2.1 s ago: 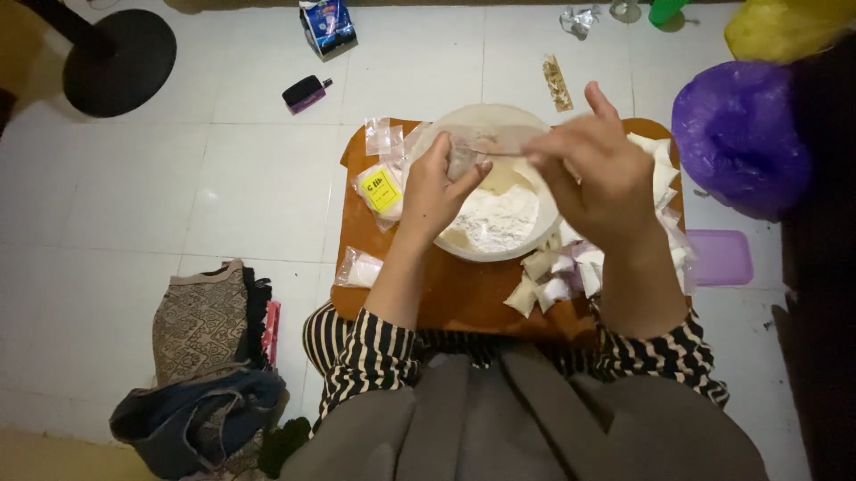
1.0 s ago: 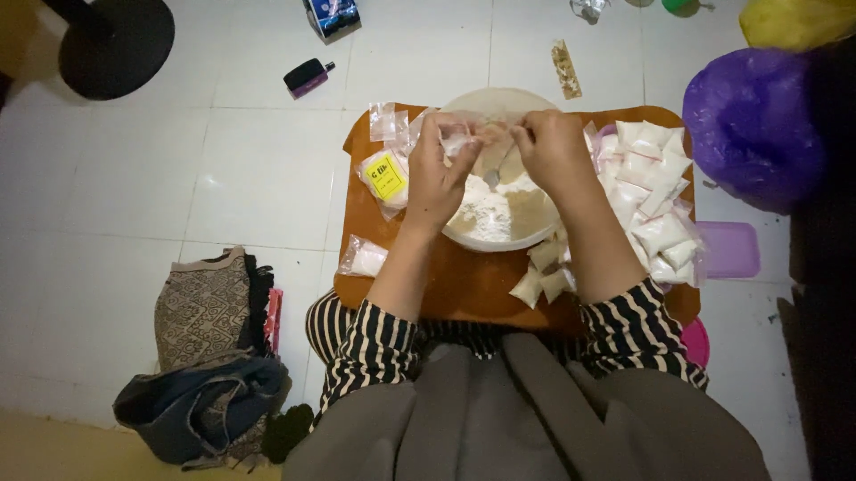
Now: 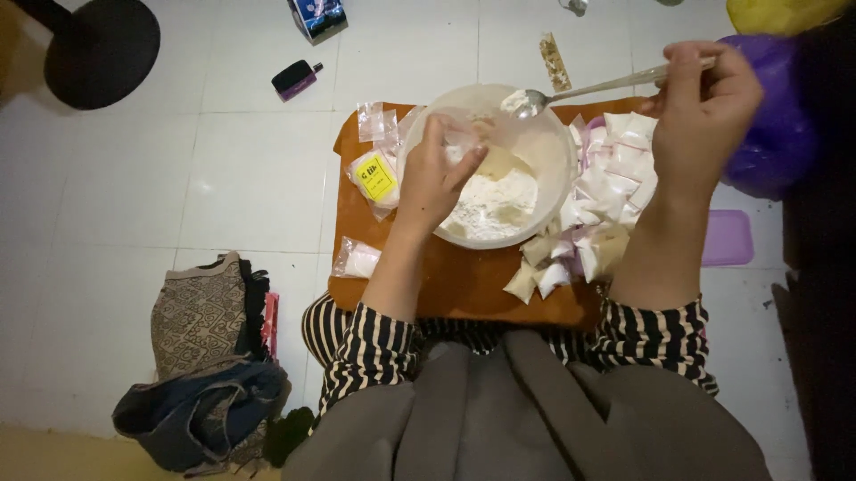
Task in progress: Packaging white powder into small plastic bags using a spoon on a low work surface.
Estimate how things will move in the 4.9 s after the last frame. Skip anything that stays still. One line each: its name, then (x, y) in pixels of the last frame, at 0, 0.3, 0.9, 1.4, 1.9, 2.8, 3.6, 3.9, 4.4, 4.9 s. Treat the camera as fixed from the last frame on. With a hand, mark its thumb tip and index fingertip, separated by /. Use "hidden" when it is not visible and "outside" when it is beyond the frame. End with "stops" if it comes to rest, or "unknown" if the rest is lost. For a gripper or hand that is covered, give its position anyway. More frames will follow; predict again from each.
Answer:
metal spoon: (602, 87) (584, 80) (517, 160) (583, 121) (534, 147) (520, 167) (580, 123) (577, 94) (498, 166) (566, 125)
small clear plastic bag: (456, 143) (475, 141) (460, 144) (445, 143) (422, 139) (431, 143) (441, 146) (448, 144) (444, 143) (433, 143)
left hand: (482, 144)/(465, 137) (497, 159)/(466, 152) (503, 147)/(470, 132) (465, 146)/(454, 125) (448, 138)/(432, 131) (458, 147)/(438, 140) (467, 154)/(437, 154) (473, 155)/(441, 152) (473, 151)/(447, 152) (454, 147)/(434, 149)
right hand: (682, 47)/(668, 58) (670, 29)/(656, 43) (531, 164)/(528, 158) (621, 103)/(614, 106) (538, 122)/(542, 134) (523, 138)/(527, 157) (642, 93)/(631, 94) (655, 55)/(648, 59) (504, 169)/(508, 167) (638, 123)/(631, 132)

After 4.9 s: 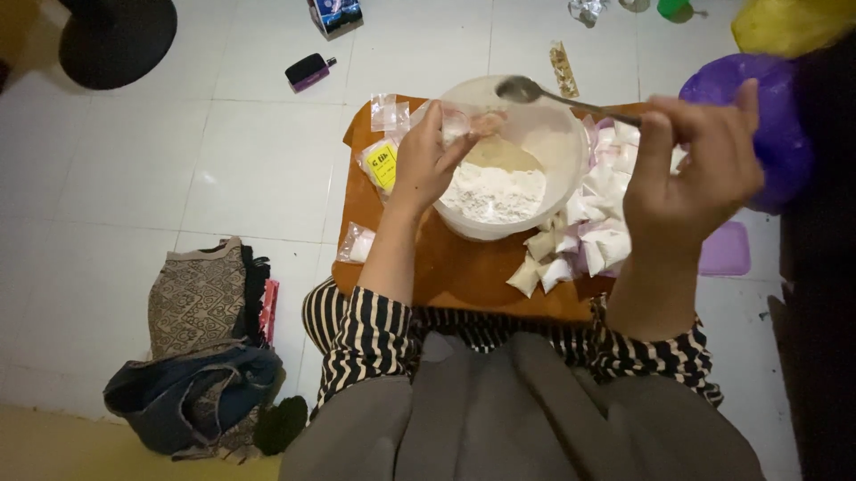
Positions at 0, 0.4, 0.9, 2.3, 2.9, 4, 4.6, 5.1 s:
metal spoon: (588, 108) (539, 168) (562, 141) (560, 96) (513, 142) (534, 157) (583, 139) (601, 108)
small clear plastic bag: (453, 127) (455, 126) (458, 126) (469, 134) (462, 134) (456, 126) (456, 129) (465, 130)
left hand: (475, 131)/(453, 135) (480, 133)/(454, 126) (479, 133)/(454, 135) (492, 141)/(462, 139) (487, 136)/(467, 130) (474, 130)/(465, 123) (476, 136)/(458, 133) (487, 142)/(451, 144)
right hand: (659, 107)/(651, 117) (544, 147)/(545, 146) (604, 108)/(595, 114) (631, 60)/(619, 63) (540, 151)/(546, 142) (557, 133)/(549, 134) (632, 123)/(622, 129) (682, 73)/(672, 81)

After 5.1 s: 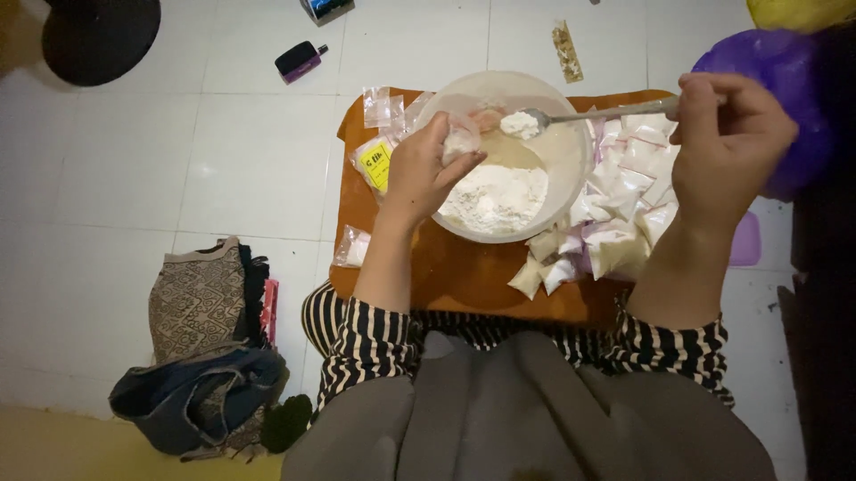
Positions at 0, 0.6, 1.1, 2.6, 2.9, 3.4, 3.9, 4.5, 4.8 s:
metal spoon: (605, 114) (507, 147) (574, 135) (584, 94) (540, 122) (516, 160) (556, 138) hidden hidden
small clear plastic bag: (459, 138) (458, 142) (453, 137) (459, 138) (461, 136) (455, 139) (456, 134) (455, 131) (483, 135)
left hand: (483, 151)/(445, 152) (486, 151)/(458, 146) (473, 146)/(456, 141) (483, 146)/(459, 138) (484, 145)/(452, 145) (480, 144)/(465, 126) (478, 142)/(453, 137) (486, 141)/(454, 127) (509, 151)/(481, 127)
right hand: (694, 76)/(684, 84) (529, 138)/(533, 133) (670, 145)/(653, 149) (672, 52)/(663, 56) (575, 97)/(576, 105) (530, 173)/(544, 168) (556, 121)/(563, 120) (532, 121)/(551, 84) (503, 148)/(508, 134)

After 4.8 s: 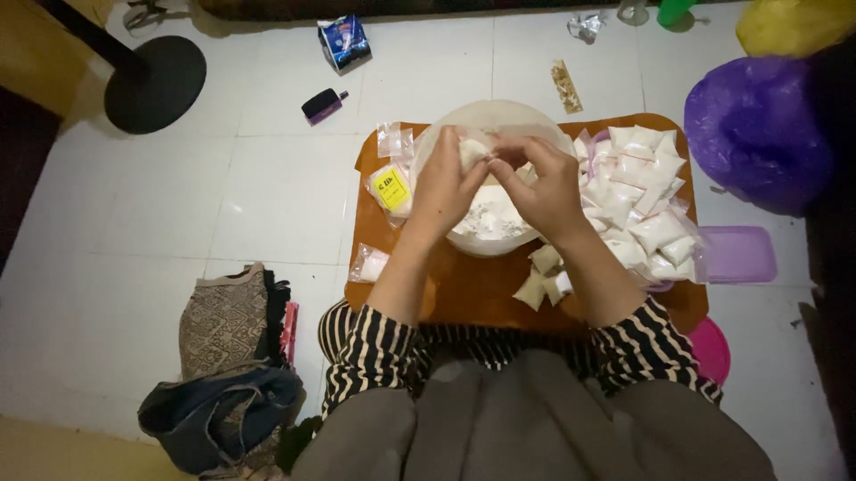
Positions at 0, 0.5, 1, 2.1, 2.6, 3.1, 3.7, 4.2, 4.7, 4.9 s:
small clear plastic bag: (472, 151) (497, 159) (503, 161) (499, 163) (495, 163) (494, 163) (494, 164) stops
left hand: (496, 164)/(471, 145) (500, 168)/(493, 155) (479, 148)/(488, 153) (479, 150)/(487, 154) (481, 154)/(486, 158) (478, 150)/(484, 155) (483, 153)/(485, 152) (494, 162)/(492, 158) (489, 161)/(490, 162) (485, 158)/(489, 160)
right hand: (489, 161)/(492, 148) (517, 151)/(517, 156) (527, 146)/(525, 151) (519, 148)/(516, 152) (506, 151)/(511, 151) (514, 149)/(513, 155) (505, 152)/(509, 153) (498, 159)/(505, 161) stops

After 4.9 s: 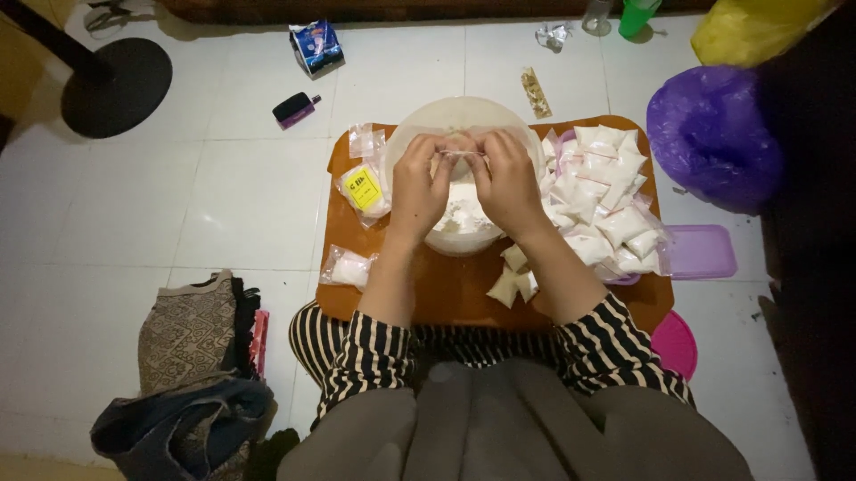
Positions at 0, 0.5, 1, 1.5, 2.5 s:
small clear plastic bag: (459, 163) (458, 159) (460, 159) (458, 161) (593, 137)
left hand: (452, 152)/(456, 154) (445, 146)/(447, 149) (446, 147)/(446, 149) (444, 151)/(449, 152) (439, 146)/(440, 147)
right hand: (464, 152)/(475, 156) (472, 148)/(480, 153) (478, 145)/(484, 149) (467, 150)/(476, 153) (624, 127)/(625, 134)

